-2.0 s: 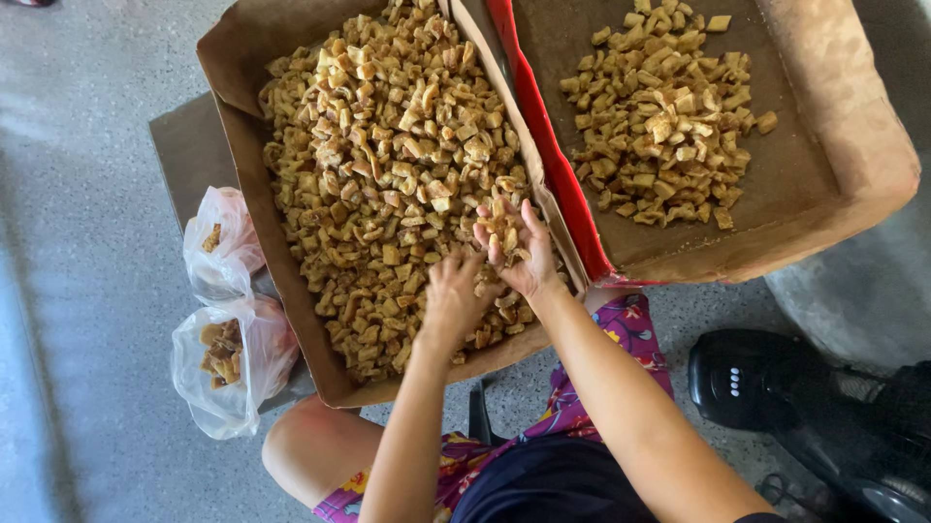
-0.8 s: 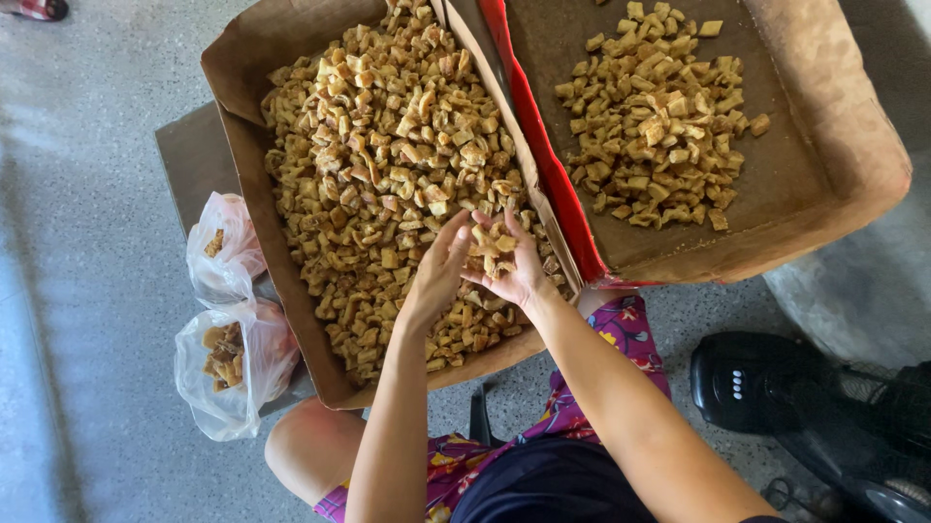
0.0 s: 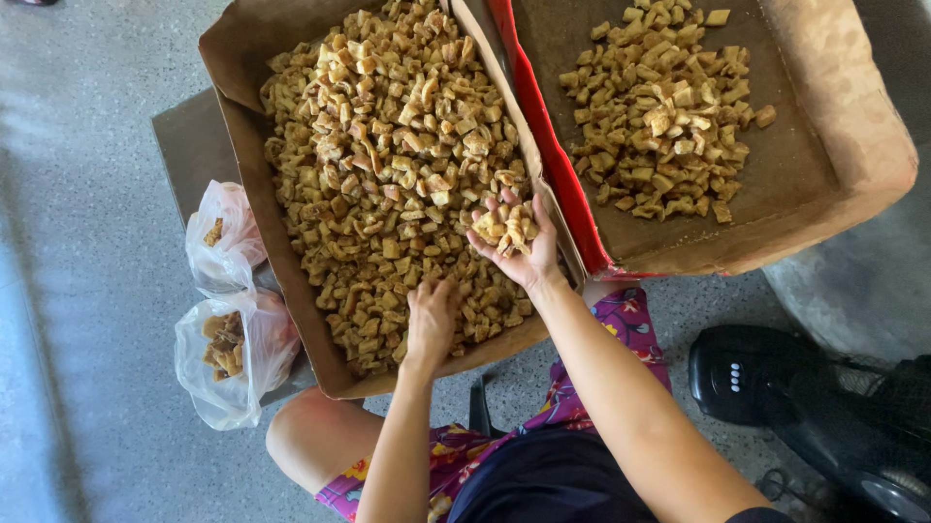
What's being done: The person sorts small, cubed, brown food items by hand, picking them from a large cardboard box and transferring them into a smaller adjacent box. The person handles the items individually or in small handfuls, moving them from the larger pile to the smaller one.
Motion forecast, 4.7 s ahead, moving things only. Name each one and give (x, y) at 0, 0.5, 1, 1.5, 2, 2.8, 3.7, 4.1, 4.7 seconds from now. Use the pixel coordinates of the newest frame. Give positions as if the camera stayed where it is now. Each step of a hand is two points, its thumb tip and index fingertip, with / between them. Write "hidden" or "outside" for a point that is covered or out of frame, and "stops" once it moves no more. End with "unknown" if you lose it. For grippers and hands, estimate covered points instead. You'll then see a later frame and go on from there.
handful of brown food cubes: (506, 225) (504, 228) (589, 145) hidden hidden hidden hidden hidden hidden
handful of brown food cubes: hidden hidden hidden hidden (470, 261) (478, 263) (472, 269) (480, 251) (525, 230)
left hand: (457, 286)/(456, 282) (425, 269)/(445, 270) (443, 281)/(445, 275) (429, 269)/(448, 261) (441, 241)/(470, 231) (462, 250)/(455, 240) (436, 247)/(442, 243) (455, 246)/(460, 242) (474, 267)/(458, 243)
right hand: (537, 197)/(507, 196) (530, 201)/(500, 190) (621, 102)/(597, 113) (562, 118)/(550, 131) (493, 221)/(460, 235) (485, 229)/(466, 251) (471, 247)/(453, 254) (502, 214)/(468, 230) (546, 201)/(528, 209)

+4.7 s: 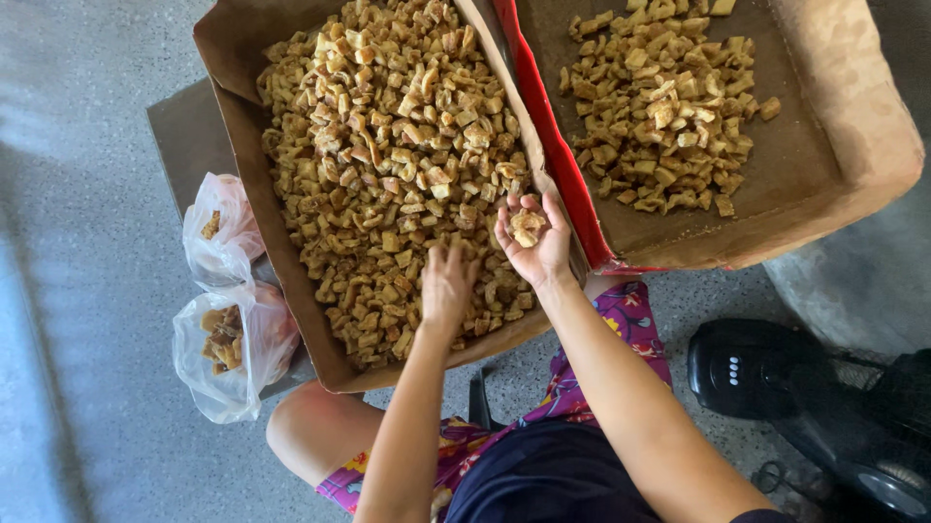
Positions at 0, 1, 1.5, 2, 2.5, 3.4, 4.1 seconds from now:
handful of brown food cubes: (527, 225) (481, 259) (483, 248) (498, 245) (504, 236) (494, 243) (480, 262)
left hand: (474, 263)/(457, 239) (462, 245)/(456, 231) (449, 235)/(464, 229) (477, 245)/(496, 218) (497, 318)/(483, 279) (468, 238)/(472, 234) (449, 231)/(446, 236)
right hand: (548, 196)/(529, 205) (478, 233)/(461, 228) (498, 216)/(474, 217) (515, 211)/(480, 212) (531, 199)/(497, 208) (517, 205)/(476, 205) (476, 232)/(459, 235)

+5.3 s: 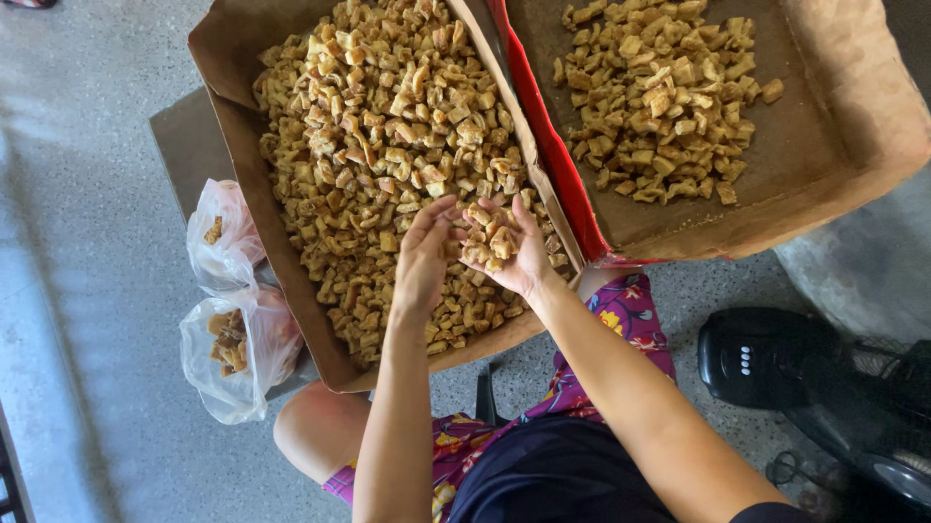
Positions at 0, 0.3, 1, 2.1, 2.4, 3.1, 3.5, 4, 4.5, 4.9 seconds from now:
handful of brown food cubes: (490, 237) (493, 244) (546, 175) hidden hidden hidden hidden hidden hidden hidden
left hand: (443, 221)/(456, 201) (474, 212)/(488, 190) (484, 278)/(441, 241) (464, 273)/(455, 254) (453, 234)/(464, 243) (488, 299)/(455, 266) (474, 307)/(460, 278) (463, 273)/(476, 230) (480, 242)/(473, 206) (379, 270)/(334, 256)
right hand: (521, 199)/(481, 204) (512, 202)/(478, 215) (577, 138)/(546, 143) (515, 208)/(506, 213) (510, 205)/(478, 213) (513, 207)/(484, 204) (523, 204)/(502, 203) (517, 202)/(480, 207) (522, 198)/(478, 206) (520, 196)/(495, 202)

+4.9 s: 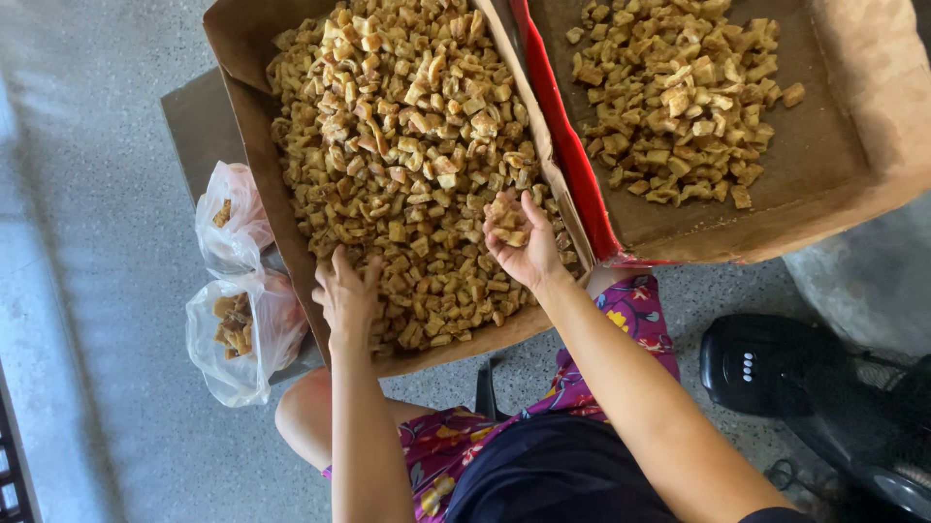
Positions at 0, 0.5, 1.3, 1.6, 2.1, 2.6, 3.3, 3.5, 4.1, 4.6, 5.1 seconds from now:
handful of brown food cubes: (508, 222) (507, 231) (503, 228) (498, 231) (498, 237) (495, 236) (504, 236) (496, 235) (648, 83) hidden hidden
left hand: (384, 259)/(339, 245) (436, 267)/(403, 237) (452, 217)/(455, 202) (431, 209)/(441, 199) (439, 222)/(447, 206) (458, 213)/(469, 197) (501, 239)/(504, 201) (465, 244)/(467, 212) (480, 277)/(451, 252) (426, 227)/(400, 201) (450, 236)/(431, 217)
right hand: (527, 191)/(502, 196) (523, 198)/(500, 200) (537, 194)/(498, 193) (522, 199)/(496, 195) (515, 198)/(485, 201) (525, 199)/(483, 203) (525, 196)/(481, 200) (527, 197)/(484, 199) (691, 31)/(654, 51) (550, 131)/(547, 139) (510, 218)/(504, 214)

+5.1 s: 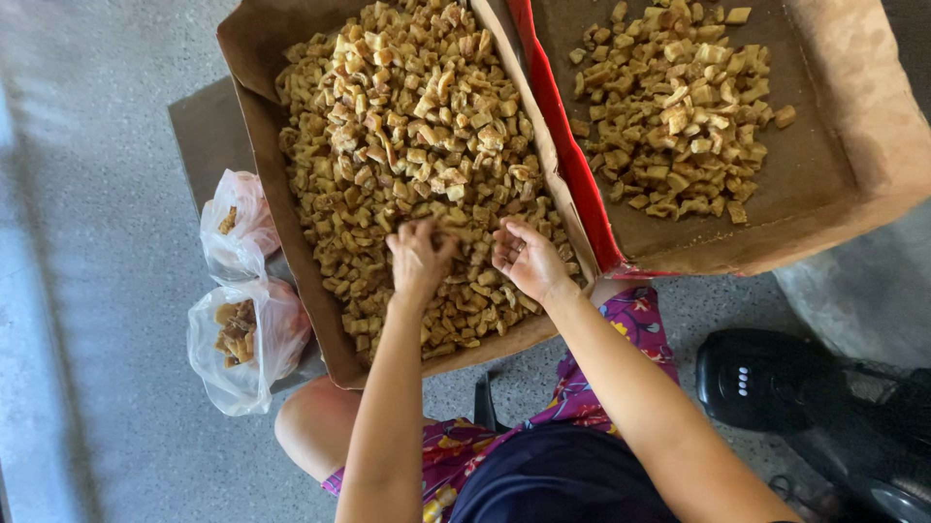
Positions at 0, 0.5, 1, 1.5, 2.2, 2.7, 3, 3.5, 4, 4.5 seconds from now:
handful of brown food cubes: hidden (490, 233) (498, 240) (494, 250) (493, 255) (506, 238) (506, 236) (509, 237) (502, 237) (500, 233)
left hand: (452, 242)/(433, 223) (476, 246)/(468, 227) (481, 244)/(475, 223) (467, 236)/(478, 233) (463, 239)/(479, 234) (462, 229)/(464, 216) (492, 249)/(487, 227) (472, 246)/(484, 242) (456, 248)/(474, 241) (458, 256)/(468, 241)
right hand: (512, 225)/(506, 222) (512, 212)/(493, 219) (516, 211)/(497, 222) (502, 225)/(487, 223) (502, 225)/(482, 235) (531, 207)/(495, 211) (515, 207)/(489, 213) (522, 211)/(497, 206) (517, 208)/(491, 212) (525, 207)/(484, 204)

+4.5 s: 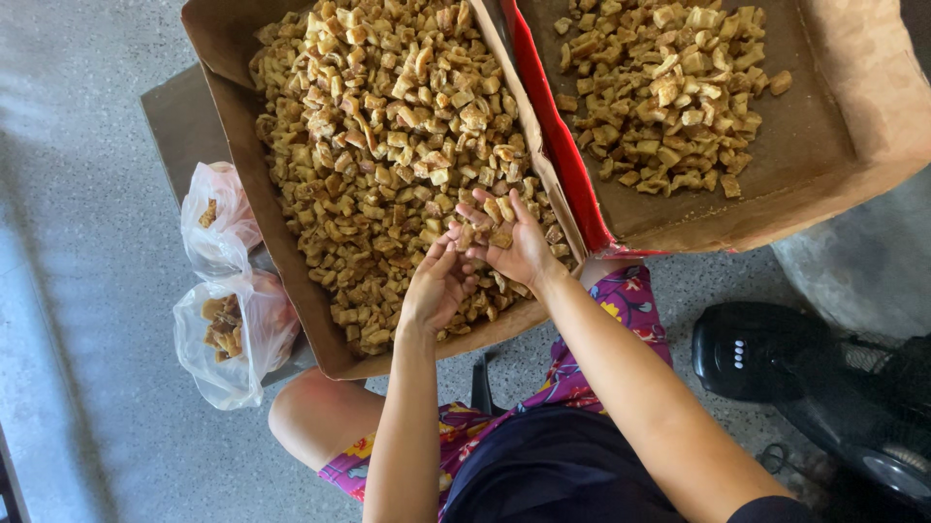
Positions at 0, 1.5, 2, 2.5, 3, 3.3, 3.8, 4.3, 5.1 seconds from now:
handful of brown food cubes: (492, 221) (515, 219) (506, 221) (498, 230) (487, 235) (491, 242) stops
left hand: (449, 246)/(459, 230) (465, 276)/(445, 242) (453, 242)/(453, 239) (476, 237)/(476, 190) (463, 223)/(466, 210) (468, 219)/(457, 212) (450, 221)/(462, 213) (458, 223)/(460, 203) (453, 215)/(454, 204)
right hand: (516, 192)/(473, 191) (537, 189)/(511, 191) (531, 189)/(491, 191) (525, 190)/(480, 193) (502, 202)/(478, 209) (482, 216)/(480, 212) (498, 212)/(482, 207) (489, 211)/(475, 208) (494, 210)/(483, 202)

